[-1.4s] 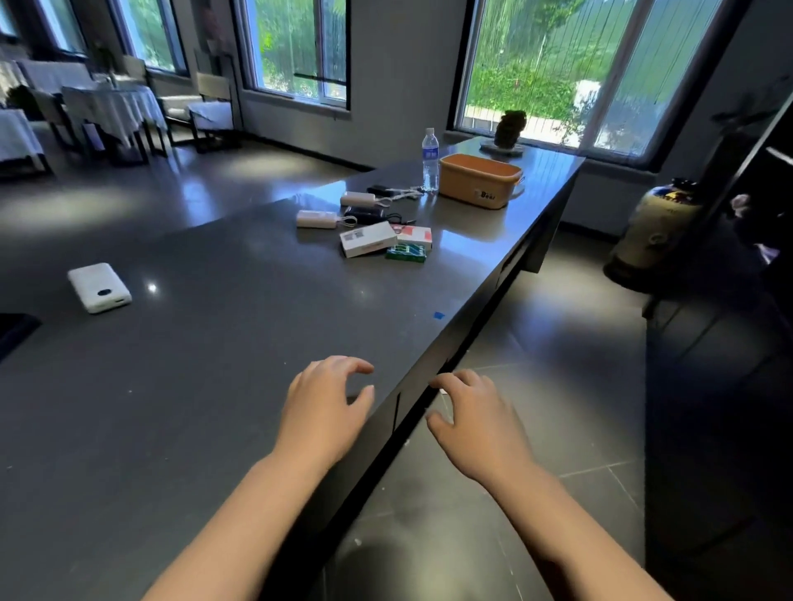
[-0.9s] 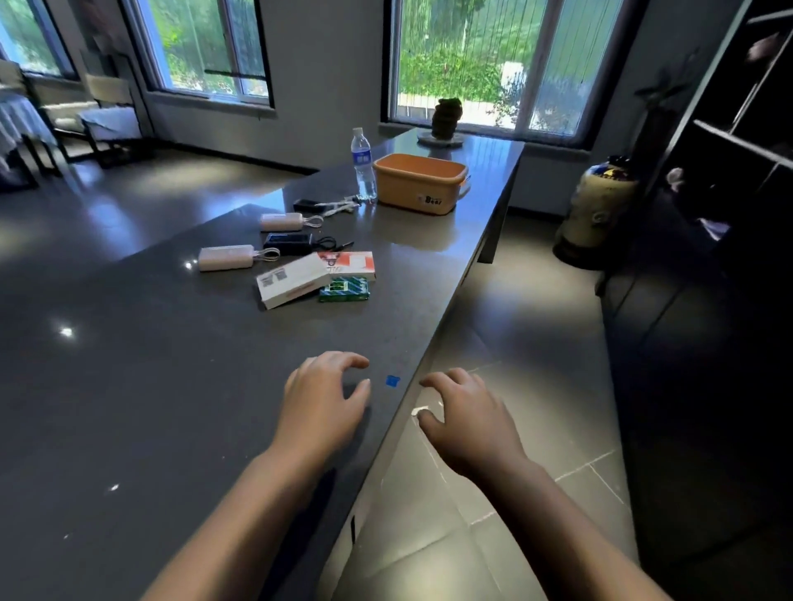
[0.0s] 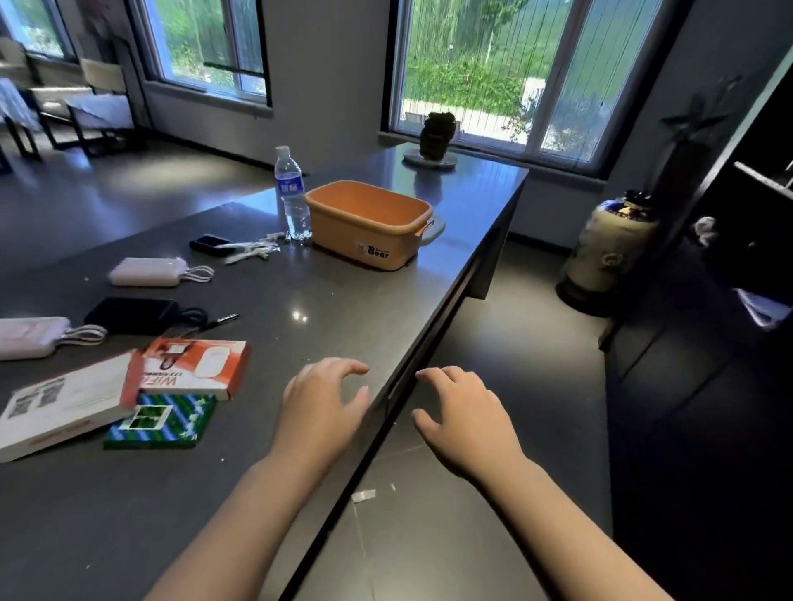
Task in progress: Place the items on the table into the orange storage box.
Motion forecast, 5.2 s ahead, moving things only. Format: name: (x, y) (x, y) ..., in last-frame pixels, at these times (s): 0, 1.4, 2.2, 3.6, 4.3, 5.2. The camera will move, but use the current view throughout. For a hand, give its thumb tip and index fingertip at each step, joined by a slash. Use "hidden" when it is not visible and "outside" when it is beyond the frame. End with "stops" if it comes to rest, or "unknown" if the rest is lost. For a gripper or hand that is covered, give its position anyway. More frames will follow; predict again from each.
orange storage box: (369, 224) (384, 213) (355, 248) (347, 251) stops
water bottle with blue label: (291, 196) (291, 196) (291, 196) (334, 117) (315, 242) (317, 267)
left hand: (365, 382)/(369, 363) (333, 241)/(329, 233) (291, 244)/(280, 231) (259, 252)/(249, 236) stops
right hand: (414, 403)/(414, 366) (362, 230)/(369, 234) (402, 264)/(388, 266) (334, 91)/(346, 81) (332, 231)/(327, 220) (331, 258)/(317, 246)

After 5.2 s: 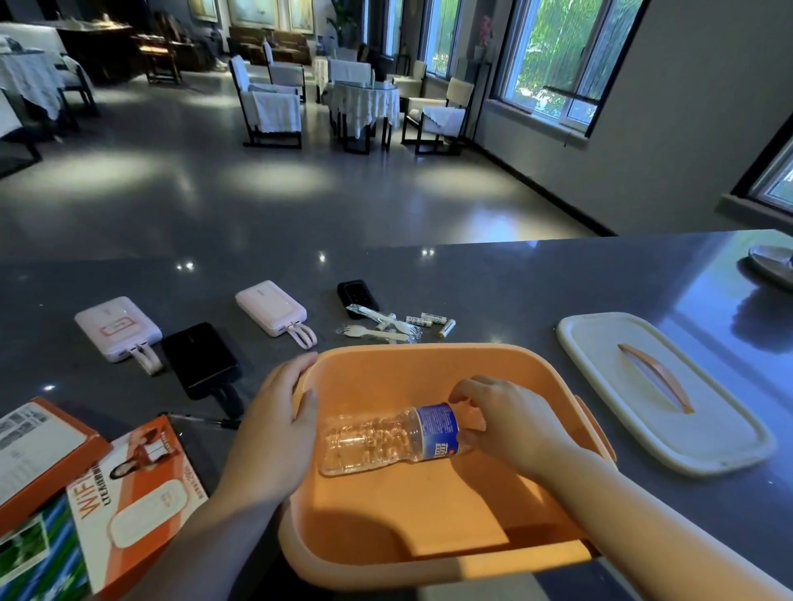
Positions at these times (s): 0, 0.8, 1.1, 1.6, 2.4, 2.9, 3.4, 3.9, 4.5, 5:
water bottle with blue label: (406, 437) (360, 467) stops
orange and white WiFi box: (136, 498) (136, 498) (136, 498) (103, 494) (97, 528) outside (436, 507) (381, 510) (394, 527) (394, 527)
orange and white WiFi box with QR codes: (42, 459) (42, 459) (42, 459) (42, 450) (53, 454) outside (258, 341) (270, 341) (354, 354) (412, 363)
left hand: (314, 382)/(321, 344) (217, 415)/(223, 388) (140, 507)/(134, 468) (27, 468)/outside (8, 491)/outside outside (224, 381)/(200, 346) (236, 382)/(210, 343) (334, 395)/(305, 341) (385, 433)/(354, 365)
right hand: (448, 429)/(442, 392) (387, 403)/(379, 376) (243, 465)/(228, 443) (46, 576)/(118, 444) outside/(152, 466) outside/(84, 442) (497, 543)/(420, 452) (430, 535)/(373, 462) (403, 359)/(406, 327) (376, 395)/(439, 300)

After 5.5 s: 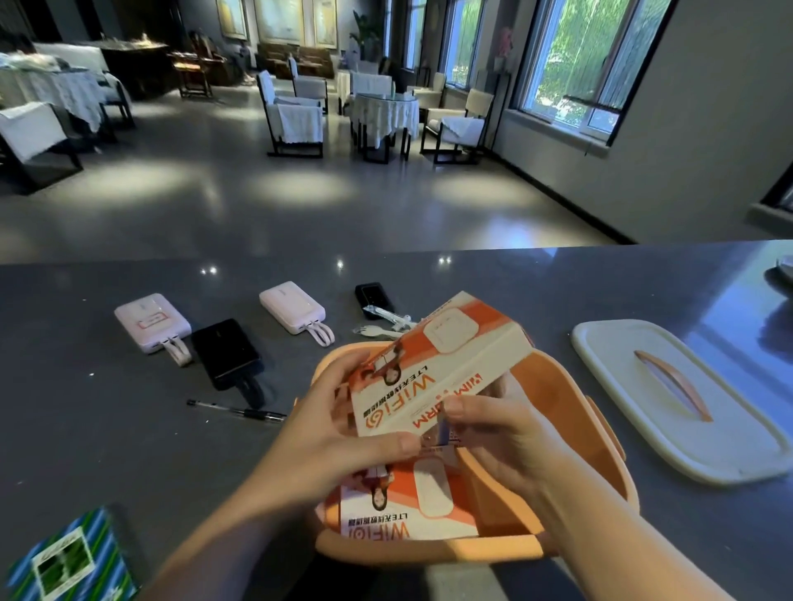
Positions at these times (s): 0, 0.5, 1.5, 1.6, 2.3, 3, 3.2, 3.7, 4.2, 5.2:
orange and white WiFi box with QR codes: (434, 366) (406, 414) (405, 490) (402, 489) (413, 502) stops
plain pink power bank: (292, 306) (292, 306) (292, 306) (292, 306) (292, 306) (292, 306) (286, 305) (292, 280) (494, 327) (508, 473)
black Anker power bank: (227, 353) (227, 353) (227, 353) (227, 353) (227, 353) (227, 353) (233, 338) (235, 336) (362, 308) (388, 373)
left hand: (414, 465)/(392, 352) (400, 494)/(380, 350) (334, 424)/(330, 376) (335, 424)/(329, 375) (326, 386)/(309, 336) (267, 340)/(213, 321) (265, 347)/(200, 317) (260, 345)/(218, 314) (390, 342)/(349, 252) (417, 410)/(387, 320)
right hand: (441, 420)/(435, 336) (427, 471)/(403, 341) (437, 495)/(464, 497) (433, 496)/(461, 506) (429, 389)/(441, 392) (294, 317)/(317, 288) (277, 325)/(311, 295) (289, 298)/(314, 287) (488, 369)/(516, 324) (518, 483)/(487, 420)

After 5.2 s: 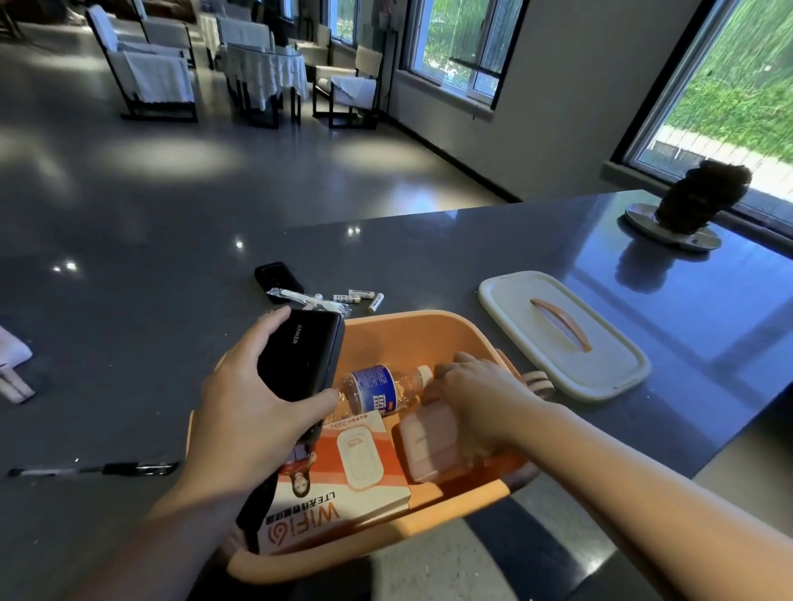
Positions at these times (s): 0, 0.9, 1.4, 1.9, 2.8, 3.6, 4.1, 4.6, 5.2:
plain pink power bank: (436, 440) (312, 474) (325, 521) stops
black Anker power bank: (299, 366) (260, 335) (337, 346) (339, 369) (306, 465) (303, 466) (311, 470) stops
black and clear pen: (94, 470) (94, 470) (94, 470) (94, 470) (94, 470) (94, 470) (94, 470) (19, 491) (22, 531)
left hand: (337, 397)/(290, 306) (300, 368)/(244, 269) (388, 369)/(312, 274) (311, 366)/(311, 343) (241, 392)/(227, 361) (243, 394)/(226, 359) (101, 565)/(99, 509) outside (27, 528)/outside
right hand: (445, 444)/(411, 389) (337, 503)/(293, 427) (366, 323)/(348, 332) (317, 394)/(319, 339) (338, 505)/(286, 422) (304, 518)/(290, 437) (156, 551)/(124, 502) (51, 510)/(73, 434) (70, 557)/(73, 539)

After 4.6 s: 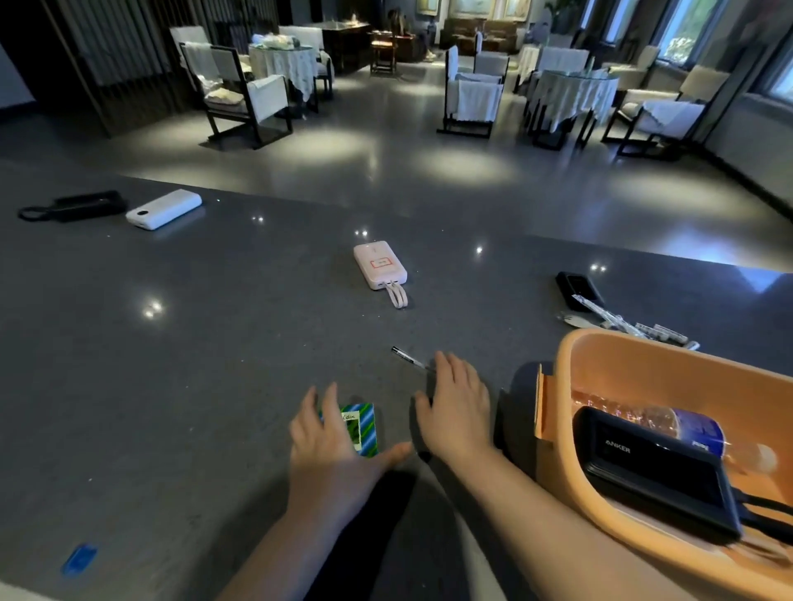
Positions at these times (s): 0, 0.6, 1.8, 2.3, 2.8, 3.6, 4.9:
green and blue striped pack: (352, 430) (409, 370) (638, 415) (640, 408) (620, 411) stops
black and clear pen: (413, 361) (457, 384) outside hidden hidden (712, 414) (712, 414)
wrapped white plastic spoon: (603, 328) (603, 328) (603, 328) (603, 328) (603, 328) (605, 333) (625, 295)
wrapped white plastic utensil: (619, 317) (619, 317) (619, 317) (619, 317) (619, 317) (607, 316) (638, 367)
left hand: (408, 438)/(330, 375) (443, 384)/(387, 311) (665, 410)/(669, 401) (660, 394)/(662, 388) (655, 387)/(674, 386) (598, 333)/(596, 324) (630, 317)/(631, 305)
right hand: (421, 382)/(440, 341) (475, 415)/(474, 406) outside (730, 408)/(720, 396) (725, 398)/(716, 389) (618, 325)/(624, 320) (686, 365)/(675, 366)

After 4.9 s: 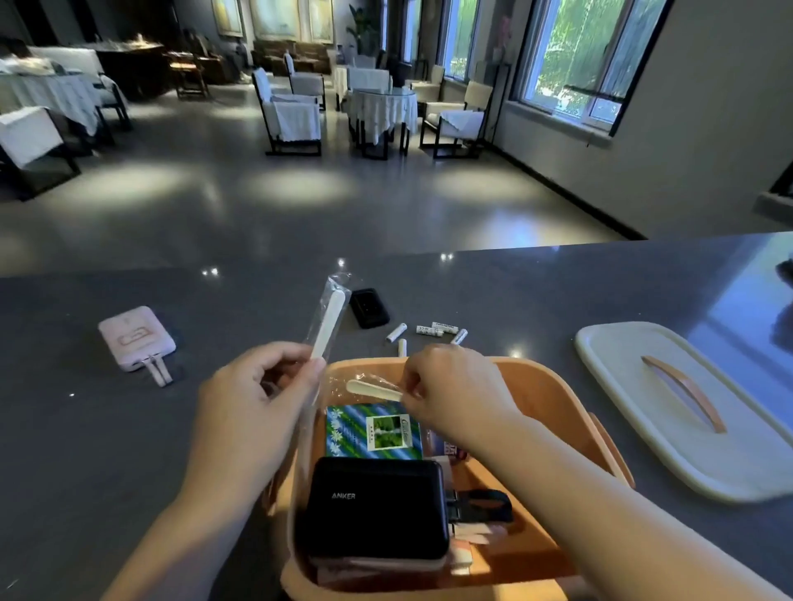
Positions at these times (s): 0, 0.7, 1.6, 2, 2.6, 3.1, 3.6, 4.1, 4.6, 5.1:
wrapped white plastic spoon: (325, 335) (397, 364) (380, 403) (380, 403) (380, 403) hidden hidden hidden hidden hidden
white AA battery: (401, 348) (401, 348) (401, 348) (401, 346) (404, 346) (514, 414) (519, 438) (524, 463) (524, 463) hidden
white AA battery: (396, 332) (396, 332) (396, 332) (396, 332) (392, 330) (441, 322) (441, 386) (475, 406) (524, 419) hidden
left hand: (318, 362)/(318, 349) (377, 379)/(380, 372) (357, 328)/(366, 317) (383, 323)/(394, 314) (392, 344)/(396, 329) (463, 355)/(445, 311) (460, 417)/(447, 367) (488, 441)/(484, 375) (470, 420)/(471, 364) (464, 408)/(468, 373)
right hand: (406, 379)/(404, 380) (418, 359)/(417, 338) (442, 321)/(451, 321) (401, 352)/(412, 353) (401, 366)/(408, 345) (516, 448)/(507, 402) (526, 444)/(513, 419) (492, 404)/(493, 372) (516, 431)/(525, 414) (519, 446)/(513, 443)

